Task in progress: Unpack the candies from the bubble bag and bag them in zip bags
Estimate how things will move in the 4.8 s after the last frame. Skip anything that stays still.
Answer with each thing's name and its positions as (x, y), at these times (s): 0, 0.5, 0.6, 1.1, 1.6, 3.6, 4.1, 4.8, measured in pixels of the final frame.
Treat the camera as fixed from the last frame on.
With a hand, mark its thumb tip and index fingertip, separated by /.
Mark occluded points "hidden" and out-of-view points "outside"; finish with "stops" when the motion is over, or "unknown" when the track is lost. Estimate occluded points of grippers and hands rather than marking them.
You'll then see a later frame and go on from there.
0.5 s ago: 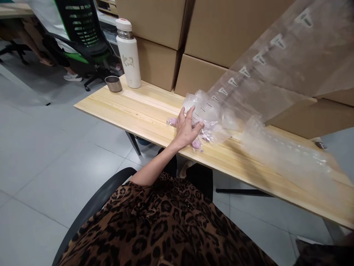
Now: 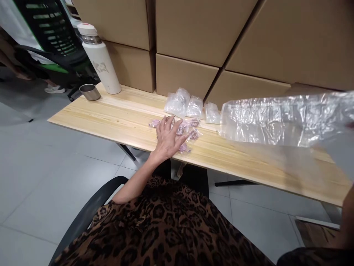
clear bubble bag: (212, 113) (212, 113) (212, 113) (209, 110) (211, 111) hidden hidden (271, 145)
left hand: (187, 136)/(182, 121) (191, 144)/(188, 129) (191, 144)/(188, 129) (194, 140)/(193, 127) (210, 120)/(207, 111) (188, 128)/(185, 116) (188, 127)/(186, 116) (178, 135)/(172, 124)

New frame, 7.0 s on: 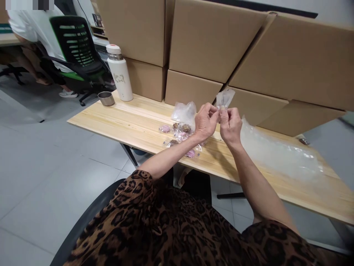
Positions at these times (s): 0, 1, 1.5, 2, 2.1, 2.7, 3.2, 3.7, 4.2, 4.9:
clear bubble bag: (224, 100) hidden hidden (258, 141) stops
clear bubble bag: (190, 112) (190, 112) (190, 112) (190, 112) (190, 112) (198, 103) (196, 106) (198, 108) (209, 90) (224, 82)
left hand: (220, 109)/(215, 113) (199, 133)/(189, 117) (192, 137)/(188, 121) (183, 124)/(180, 113) (183, 122)/(180, 112) (200, 119)/(206, 115) (203, 126)/(205, 126) (195, 125)/(200, 127) (199, 129)/(195, 121) (193, 130)/(191, 121)

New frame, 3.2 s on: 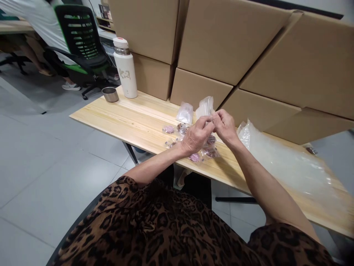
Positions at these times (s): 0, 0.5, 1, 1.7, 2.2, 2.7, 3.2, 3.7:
clear bubble bag: (205, 108) (208, 110) (222, 93) (241, 85) (265, 128) (281, 157) stops
clear bubble bag: (185, 113) (185, 113) (185, 113) (185, 113) (185, 113) (185, 113) (186, 112) (199, 107)
left hand: (210, 129)/(213, 129) (202, 128)/(207, 130) (206, 132)/(202, 124) (199, 133)/(197, 123) (195, 134)/(196, 126) (196, 132)/(195, 126) (184, 115)/(178, 110) (193, 109)/(194, 111)
right hand: (210, 109)/(214, 120) (209, 111)/(215, 122) (230, 96)/(236, 106) (272, 51)/(279, 59) unknown

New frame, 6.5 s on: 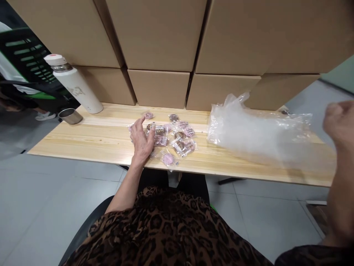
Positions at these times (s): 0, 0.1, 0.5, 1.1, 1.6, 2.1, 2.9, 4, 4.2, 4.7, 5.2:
clear bubble bag: (260, 133) (260, 133) (260, 133) (260, 133) (260, 133) (260, 133) (260, 133) (260, 133) (260, 133) (261, 135) (194, 141)
pile of wrapped candies: (170, 137) (170, 137) (170, 137) (168, 139) (186, 122) (185, 123) (200, 128) (198, 128) (198, 129) (193, 131) (193, 131)
left hand: (154, 128)/(145, 117) (154, 128)/(145, 117) (153, 127)/(145, 117) (158, 153)/(147, 134) (182, 131)/(180, 120) (160, 115)/(154, 111) (189, 114)/(184, 109) (196, 123)/(196, 112) (198, 125)/(198, 116) (203, 128)/(204, 126) (159, 148)/(159, 137)

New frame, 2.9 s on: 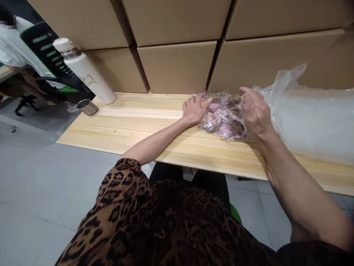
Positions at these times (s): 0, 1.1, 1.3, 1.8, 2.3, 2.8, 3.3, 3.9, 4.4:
clear bubble bag: (310, 122) (310, 122) (310, 122) (348, 132) (219, 135) (154, 136) (161, 128) (145, 129) (145, 129)
pink wrapped candy: hidden hidden hidden hidden hidden (226, 133) (226, 133) (213, 122) (193, 144)
left hand: (211, 99)/(204, 93) (223, 110)/(222, 96) (225, 112)/(224, 100) (234, 117)/(232, 114) (175, 141)/(174, 128) (119, 144)/(114, 135) (159, 145)/(154, 126) (155, 144)/(152, 136) (191, 147)/(190, 131)
right hand: (244, 98)/(234, 88) (278, 140)/(305, 119) (254, 140)/(262, 126) (329, 136)/(316, 139) (183, 167)/(174, 160) (197, 155)/(193, 142) (229, 139)/(229, 125) (219, 125)/(208, 118) (192, 148)/(193, 141)

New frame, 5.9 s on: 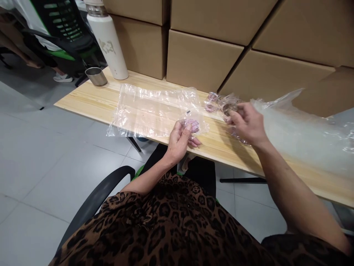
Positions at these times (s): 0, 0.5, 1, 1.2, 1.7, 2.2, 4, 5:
clear bubble bag: (156, 112) (156, 112) (156, 112) (156, 112) (156, 112) (186, 120) (212, 128) (220, 126)
pink wrapped candy: (191, 126) (198, 131) (205, 135) (203, 134) (205, 136) (231, 119) (197, 109) (205, 109)
brown wrapped candy: (229, 109) (208, 131) (210, 138) (208, 138) (209, 136) (236, 117) (199, 110) (207, 110)
left hand: (196, 121)/(192, 125) (208, 129)/(205, 130) (210, 138)/(208, 136) (208, 138)/(207, 130) (201, 131)/(201, 122) (235, 167)/(224, 144) (200, 103)/(189, 103) (199, 105)/(196, 102)
right hand: (225, 113)/(225, 111) (207, 136)/(214, 140) (207, 141)/(206, 138) (208, 141)/(201, 135) (211, 132)/(210, 135) (237, 112)/(235, 114) (190, 102)/(195, 104) unknown

